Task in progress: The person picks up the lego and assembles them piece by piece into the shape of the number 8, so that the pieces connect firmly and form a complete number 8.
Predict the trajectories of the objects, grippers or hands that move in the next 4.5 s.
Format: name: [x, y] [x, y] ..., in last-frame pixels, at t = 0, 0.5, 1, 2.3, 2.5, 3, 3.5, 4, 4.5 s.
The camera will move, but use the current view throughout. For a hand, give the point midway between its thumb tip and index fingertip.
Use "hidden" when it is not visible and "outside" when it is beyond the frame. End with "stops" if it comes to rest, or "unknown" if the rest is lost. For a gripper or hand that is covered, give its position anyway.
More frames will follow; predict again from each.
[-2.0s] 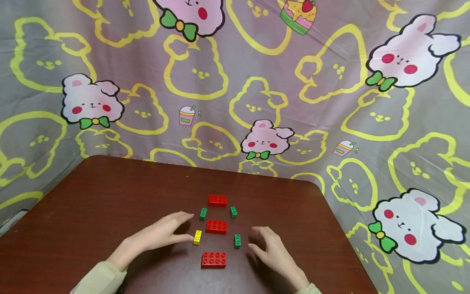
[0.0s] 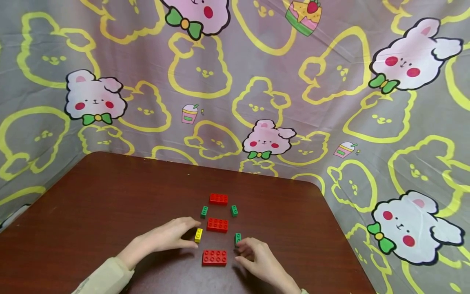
right hand: [235, 254] [228, 256] [224, 256] [222, 260] stops

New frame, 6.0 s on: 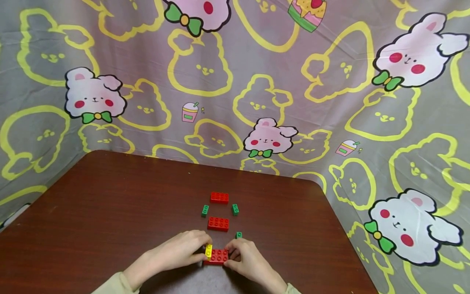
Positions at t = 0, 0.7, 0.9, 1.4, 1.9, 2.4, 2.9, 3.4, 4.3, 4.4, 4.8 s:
right hand: [224, 260] [224, 259] [224, 260] [224, 260] [223, 260] [224, 260] [228, 253] [234, 242] stops

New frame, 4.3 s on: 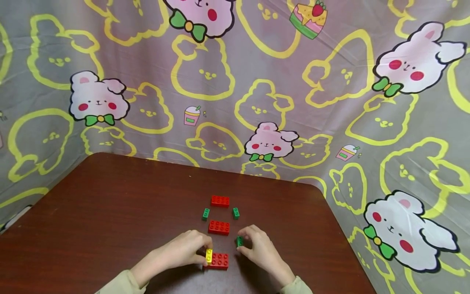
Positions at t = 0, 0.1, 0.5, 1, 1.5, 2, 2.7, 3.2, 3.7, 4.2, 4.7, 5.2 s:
small green lego brick: [239, 242] [239, 242] [239, 242] [239, 242] [239, 242] [238, 243] [236, 246] [234, 249] [232, 251] [230, 253] [229, 256] [227, 257]
right hand: [237, 243] [237, 244] [237, 244] [237, 244] [237, 244] [237, 246] [235, 248] [232, 251] [230, 253] [228, 257] [226, 258] [225, 260]

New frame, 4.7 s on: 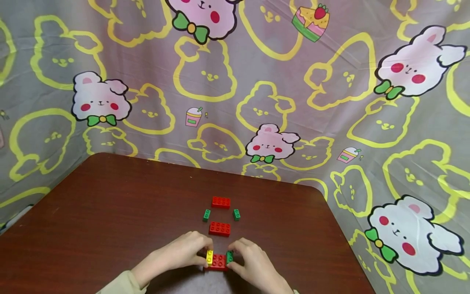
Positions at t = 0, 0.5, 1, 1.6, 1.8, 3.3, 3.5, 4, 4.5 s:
left hand: [209, 263] [209, 263] [209, 263] [209, 262] [209, 263] [209, 262] [209, 262] [207, 256] [209, 235]

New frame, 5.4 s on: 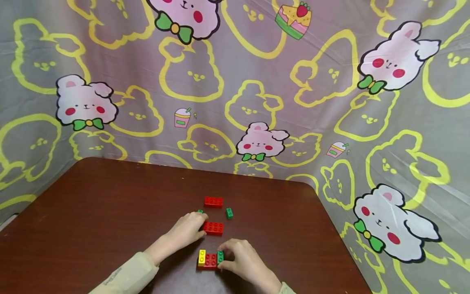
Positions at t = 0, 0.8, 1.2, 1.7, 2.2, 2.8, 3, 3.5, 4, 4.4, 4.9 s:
red 2x4 lego brick: [213, 229] [213, 228] [212, 229] [212, 229] [211, 230] [210, 231] [209, 231] [208, 233] [209, 239] [212, 244] [213, 248]
left hand: [205, 228] [205, 230] [204, 231] [203, 231] [204, 230] [201, 231] [201, 232] [199, 235] [201, 240] [203, 244] [204, 249]
right hand: [217, 261] [217, 260] [217, 261] [217, 261] [217, 261] [217, 260] [217, 261] [218, 257] [223, 246] [222, 247] [220, 250]

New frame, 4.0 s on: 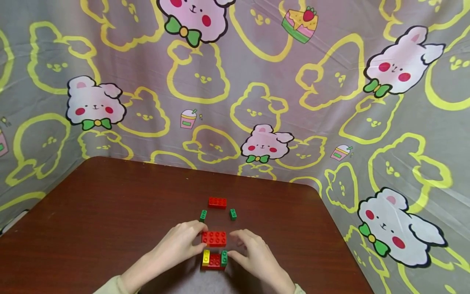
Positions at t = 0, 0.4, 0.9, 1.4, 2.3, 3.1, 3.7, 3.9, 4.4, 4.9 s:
red 2x4 lego brick: [214, 238] [216, 243] [218, 247] [217, 250] stops
left hand: [206, 240] [208, 244] [209, 249] [209, 252] [207, 254] stops
right hand: [228, 246] [226, 246] [225, 249] [224, 253] [222, 256] stops

